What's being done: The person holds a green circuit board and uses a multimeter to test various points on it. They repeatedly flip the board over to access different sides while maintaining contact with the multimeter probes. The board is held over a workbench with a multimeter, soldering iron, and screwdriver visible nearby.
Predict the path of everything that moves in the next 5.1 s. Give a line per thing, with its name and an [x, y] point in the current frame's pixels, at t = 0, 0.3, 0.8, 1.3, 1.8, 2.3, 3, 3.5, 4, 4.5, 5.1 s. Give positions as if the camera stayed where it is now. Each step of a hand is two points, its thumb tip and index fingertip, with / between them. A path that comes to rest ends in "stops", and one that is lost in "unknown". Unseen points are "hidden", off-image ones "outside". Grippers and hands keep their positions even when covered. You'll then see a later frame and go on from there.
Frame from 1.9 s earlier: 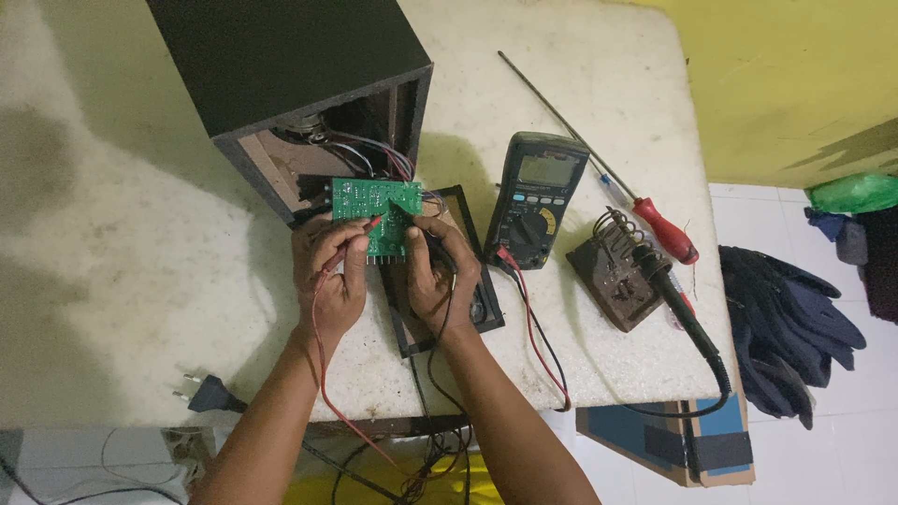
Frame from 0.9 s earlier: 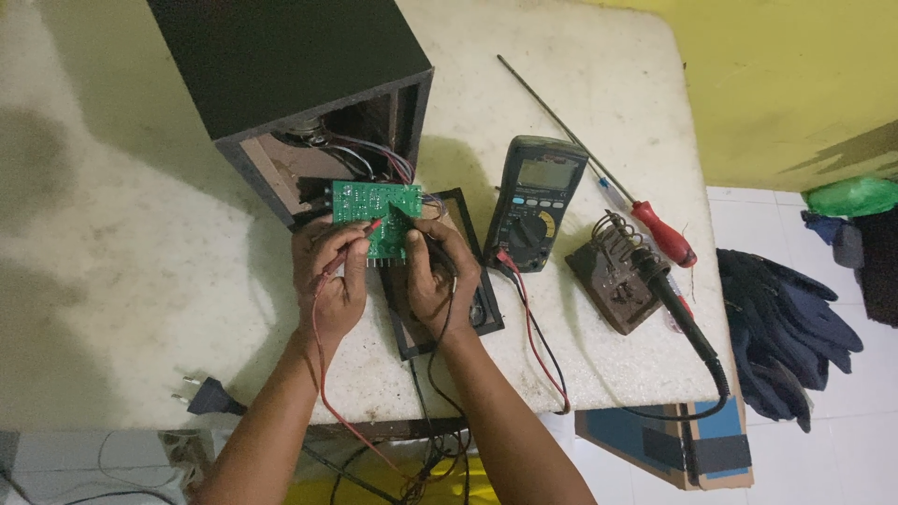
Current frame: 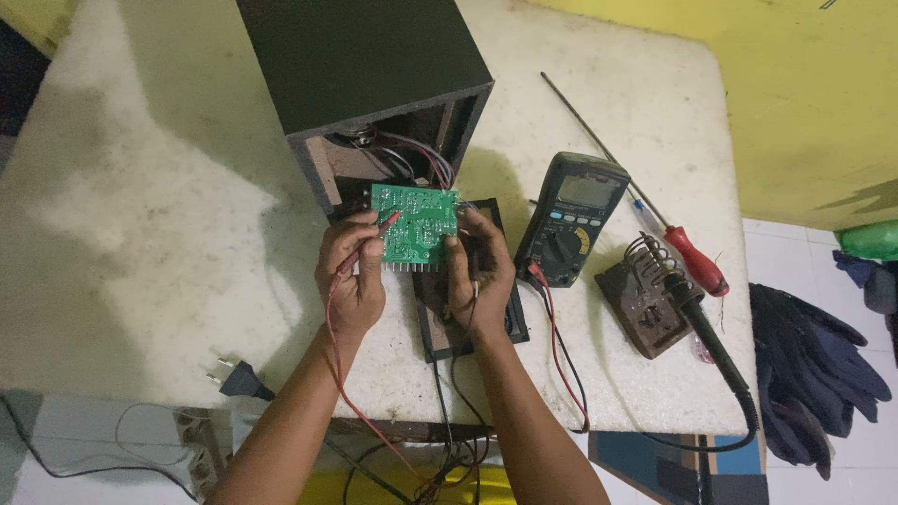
green circuit board: [414, 224] [415, 225] [414, 228] [414, 229] [426, 233] [434, 245] [411, 237] [404, 247] stops
red multimeter probe: [366, 243] [365, 247] [365, 250] [365, 251] [360, 256] [343, 253] [366, 260] hidden hidden hidden hidden
black multimeter probe: [469, 250] [475, 254] [474, 256] [475, 257] [490, 256] [503, 258] [388, 301] [460, 270] [440, 294] [433, 284] [427, 281]
left hand: [373, 242]/[374, 233] [371, 248]/[371, 243] [370, 253]/[370, 244] [368, 254]/[370, 244] [362, 253]/[374, 245] [356, 238]/[378, 232] [373, 224]/[381, 244] [360, 232]/[371, 243] [358, 233]/[365, 243] [359, 242]/[369, 237] [358, 242]/[358, 250]
right hand: [452, 240]/[466, 214] [456, 239]/[468, 223] [451, 239]/[464, 231] [456, 240]/[465, 234] [454, 247]/[478, 225] [462, 251]/[498, 226] [362, 322]/[348, 317] [460, 278]/[450, 265] [432, 287]/[429, 276] [430, 286]/[430, 269] [425, 286]/[421, 267]

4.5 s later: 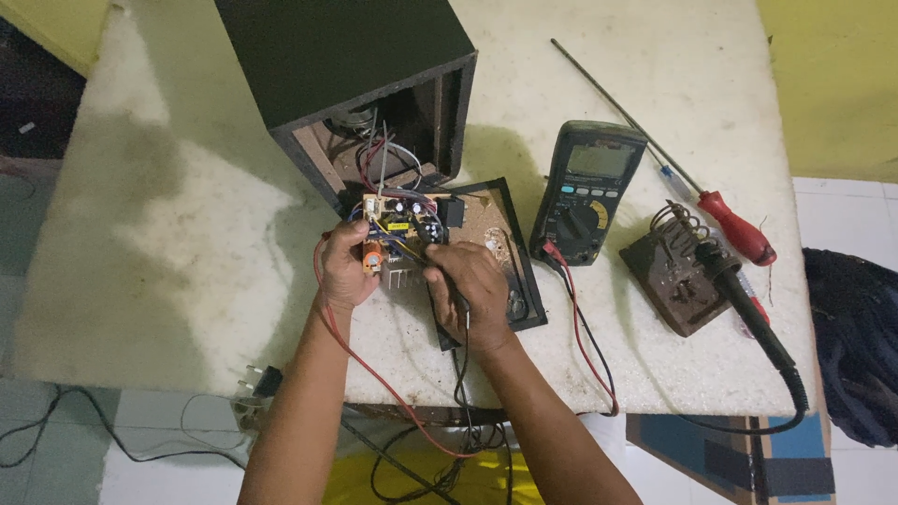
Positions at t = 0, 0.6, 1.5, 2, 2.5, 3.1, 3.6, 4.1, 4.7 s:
green circuit board: [408, 236] [409, 235] [406, 236] [408, 231] [409, 231] [432, 230] [407, 221] [422, 218] [424, 220]
red multimeter probe: hidden hidden hidden hidden hidden hidden [360, 254] [400, 251] [401, 259]
black multimeter probe: [432, 268] [425, 266] [437, 268] [439, 281] [440, 266] [467, 269] [464, 263] [478, 247] [482, 248]
left hand: [367, 232]/[376, 226] [365, 232]/[366, 239] [365, 226]/[366, 238] [358, 237]/[380, 248] [374, 234]/[389, 241] [407, 233]/[422, 190] [419, 259]/[393, 190] [426, 266]/[405, 175] [432, 260]/[405, 187]
right hand: [429, 270]/[427, 253] [425, 270]/[418, 252] [434, 271]/[430, 244] [403, 287]/[426, 240] [408, 282]/[424, 235] [419, 278]/[450, 235] [439, 259]/[447, 214] [456, 240]/[469, 212] [458, 240]/[471, 219]

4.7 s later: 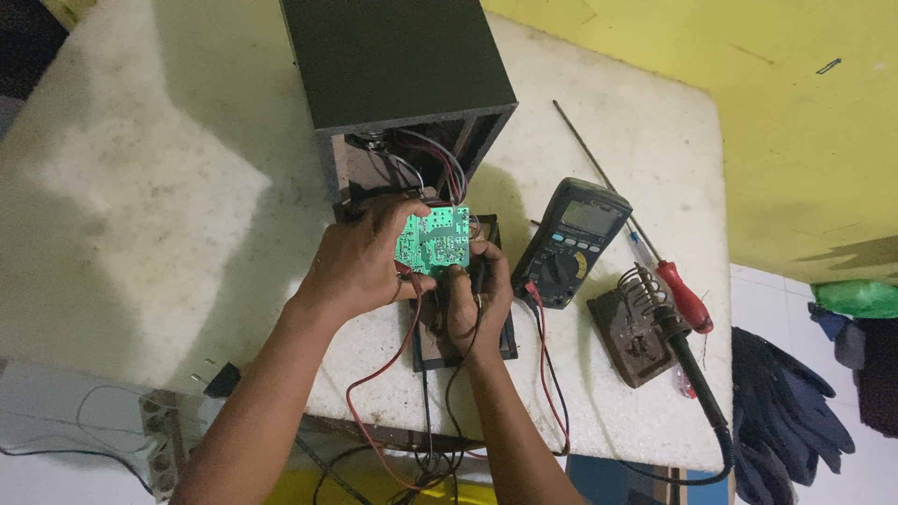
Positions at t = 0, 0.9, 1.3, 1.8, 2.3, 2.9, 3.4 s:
green circuit board: [431, 240] [428, 247] [424, 247] [429, 247] [409, 251] [420, 252] [411, 250]
left hand: [433, 280]/[425, 206] [437, 294]/[438, 212] [426, 299]/[432, 211] [402, 281]/[433, 231] [351, 242]/[379, 237] [397, 240]/[438, 250] [361, 231]/[389, 245]
right hand: [456, 265]/[471, 247] [457, 270]/[468, 249] [453, 269]/[462, 249] [465, 272]/[466, 246] [446, 276]/[470, 247] [441, 279]/[468, 253] [439, 278]/[471, 248]

